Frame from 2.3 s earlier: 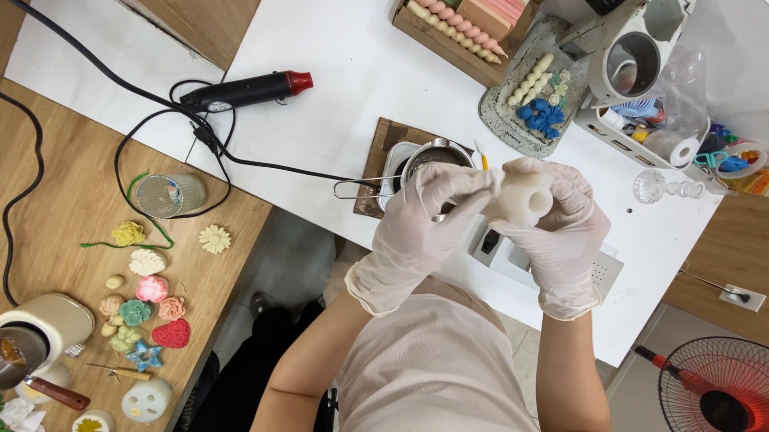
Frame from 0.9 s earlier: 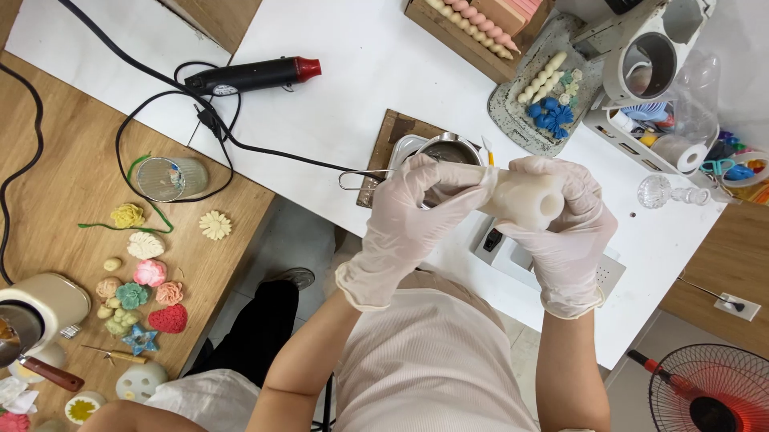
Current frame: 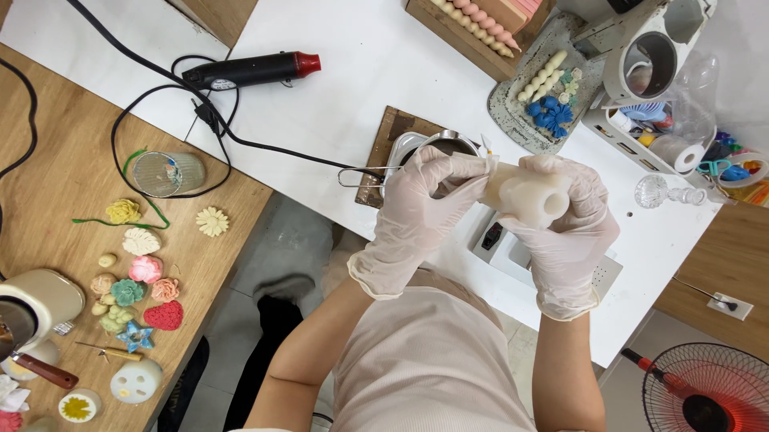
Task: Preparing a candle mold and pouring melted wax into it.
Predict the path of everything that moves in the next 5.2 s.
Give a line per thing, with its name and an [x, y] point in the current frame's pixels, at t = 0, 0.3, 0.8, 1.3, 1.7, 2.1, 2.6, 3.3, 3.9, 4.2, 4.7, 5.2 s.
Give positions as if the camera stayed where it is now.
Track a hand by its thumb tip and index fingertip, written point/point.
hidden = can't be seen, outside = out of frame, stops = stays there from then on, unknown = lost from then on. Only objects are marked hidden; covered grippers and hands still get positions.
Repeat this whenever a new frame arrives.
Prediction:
translucent white silicone candle mold: [525, 196] [521, 191] [521, 194] [520, 189] [519, 191] [520, 188] [518, 191] [517, 189] [516, 180] [512, 187] [513, 185] [513, 178]
crumpled white tissue: [490, 162] [485, 185] [481, 158] [472, 172] [476, 157] [467, 175] [463, 170] [460, 154] [451, 169] [448, 155] [445, 162] [433, 153]
left hand: [483, 187]/[486, 163] [488, 205]/[481, 187] [476, 178]/[474, 162] [474, 192]/[471, 173] [471, 177]/[471, 157] [469, 195]/[470, 175] [464, 185]/[466, 168] [454, 173]/[459, 154] [458, 180]/[454, 167] [447, 167]/[448, 152] [448, 173]/[451, 157] [428, 162]/[428, 152]
right hand: [495, 219]/[543, 173] [496, 219]/[545, 173] [494, 220]/[542, 174] [497, 216]/[545, 172] [494, 218]/[541, 175] [497, 214]/[544, 172] [496, 217]/[544, 173] [498, 218]/[549, 174] [501, 211]/[553, 169] [495, 216]/[546, 172] [497, 215]/[550, 174] [503, 202]/[554, 165]

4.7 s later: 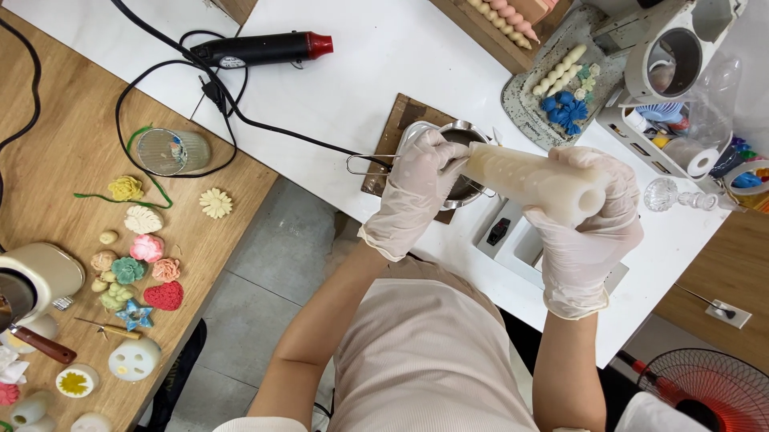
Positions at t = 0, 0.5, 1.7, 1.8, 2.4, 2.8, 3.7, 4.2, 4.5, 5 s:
translucent white silicone candle mold: [535, 180] [534, 172] [509, 180] [502, 176] [509, 181] [513, 184] [507, 185] [506, 189] [500, 172] [490, 156]
crumpled white tissue: [464, 154] [449, 144] hidden hidden [353, 88] stops
left hand: [464, 166]/[468, 149] [445, 153]/[445, 143] [492, 136]/[464, 70] [626, 269]/[655, 145] [562, 334]/[595, 259] [483, 223]/[499, 145] [495, 192]/[496, 149] [493, 183]/[504, 150] [491, 186]/[501, 150] [480, 179]/[490, 151]
right hand: [516, 210]/[573, 170] [523, 197]/[578, 161] [487, 202]/[525, 161] [482, 200]/[525, 159] [483, 204]/[530, 160] [480, 209]/[535, 171] [485, 195]/[548, 169] [481, 198]/[552, 173] [519, 192]/[545, 150] [516, 167]/[525, 145]

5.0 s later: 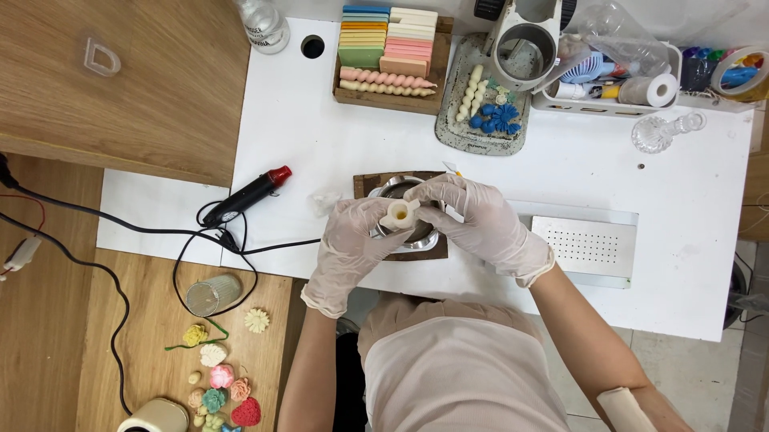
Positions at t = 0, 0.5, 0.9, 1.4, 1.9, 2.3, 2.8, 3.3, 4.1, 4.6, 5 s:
translucent white silicone candle mold: [400, 215] [399, 198] [395, 186] [400, 169] [413, 173] [413, 179] [411, 192] [414, 197] [421, 202] [406, 207] [394, 208]
left hand: [411, 231]/[404, 208] [412, 223]/[401, 193] [412, 209]/[395, 187] [408, 202]/[392, 180] [406, 212]/[378, 171] [341, 218]/[334, 201] [341, 239]/[340, 223] [366, 247]/[372, 230] [371, 247]/[380, 233] [373, 249]/[377, 233] [388, 247]/[383, 234]
right hand: [419, 214]/[414, 197] [420, 197]/[416, 182] [417, 190]/[409, 166] [380, 195]/[408, 150] [398, 186]/[423, 146] [402, 191]/[421, 146] [418, 215]/[412, 167] [433, 219]/[426, 172] [436, 221]/[430, 163] [421, 223]/[413, 171] [404, 218]/[401, 174]

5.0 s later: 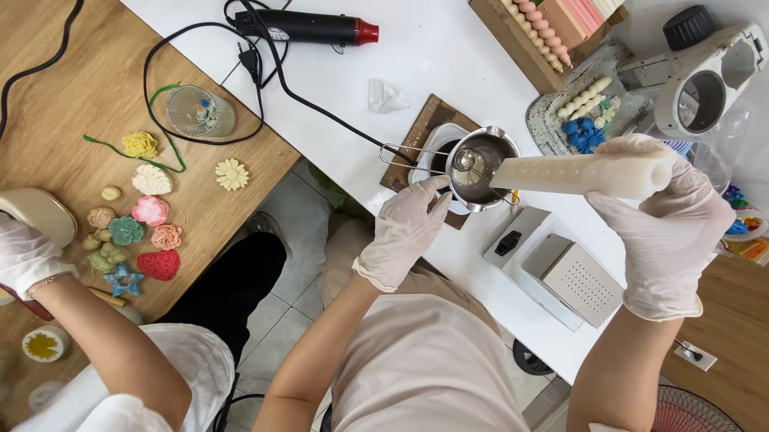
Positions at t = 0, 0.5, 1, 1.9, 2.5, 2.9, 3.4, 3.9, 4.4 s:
translucent white silicone candle mold: [577, 175] [581, 154] [552, 151] [535, 146] [521, 161] [512, 183] [508, 183] [506, 176] [506, 143]
left hand: [448, 199]/[444, 182] [483, 193]/[471, 164] [483, 168]/[472, 156] [477, 168]/[462, 166] [476, 169]/[468, 171] [468, 174]/[465, 170] [473, 181]/[463, 176] [478, 179]/[477, 167] [486, 159]/[473, 158]
right hand: [587, 192]/[624, 148] [580, 157]/[627, 125] [566, 159]/[609, 128] [560, 164]/[605, 128] [542, 174]/[583, 142] [532, 196]/[595, 164] [530, 198]/[593, 166] [544, 197]/[586, 149] [555, 166]/[560, 132]

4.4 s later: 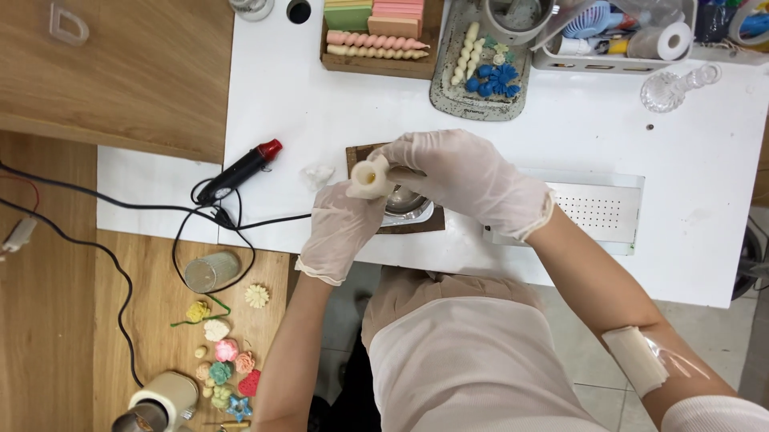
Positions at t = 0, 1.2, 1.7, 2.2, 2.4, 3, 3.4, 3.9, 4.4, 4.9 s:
translucent white silicone candle mold: [369, 179] [361, 159] [351, 159] [344, 156] [344, 155] [352, 147] [357, 148] [355, 153] [351, 158] [361, 164]
left hand: [385, 189]/[376, 194] [389, 191]/[379, 181] [385, 190]/[377, 186] [387, 184]/[375, 176] [385, 183]/[373, 178] [389, 183]/[376, 181] [390, 186]/[385, 175] [389, 187]/[380, 179] stops
right hand: [394, 181]/[380, 154] [387, 163]/[373, 135] [386, 164]/[371, 136] [398, 166]/[380, 145] [398, 170]/[388, 152] [401, 177]/[402, 164] [402, 176]/[403, 165] [406, 175]/[406, 165] [403, 182]/[404, 171] [418, 177]/[404, 165]

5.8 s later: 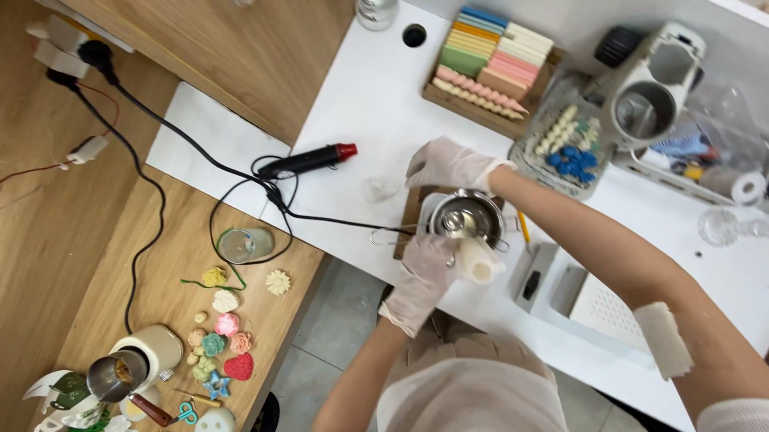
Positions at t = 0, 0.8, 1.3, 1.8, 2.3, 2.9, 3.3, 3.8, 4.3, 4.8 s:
translucent white silicone candle mold: [476, 258] [449, 251] [437, 221] [439, 203] [447, 194] stops
crumpled white tissue: [381, 188] [497, 166] [554, 224] [574, 226] [580, 238] [568, 241] [532, 251] [511, 261] [490, 239] [516, 248]
left hand: [457, 259]/[458, 247] [461, 257]/[466, 240] [473, 243]/[467, 226] [481, 232]/[473, 214] [491, 224]/[480, 212] [492, 224]/[480, 212] [491, 224]/[479, 211] [493, 224]/[482, 210] stops
right hand: [411, 186]/[415, 176] [502, 178]/[512, 175] [569, 223]/[564, 217] [585, 229]/[573, 210] [583, 234]/[571, 229] [575, 242]/[555, 238] [541, 248]/[527, 240] [511, 268]/[506, 251] [502, 242]/[500, 228] [511, 242]/[516, 239]

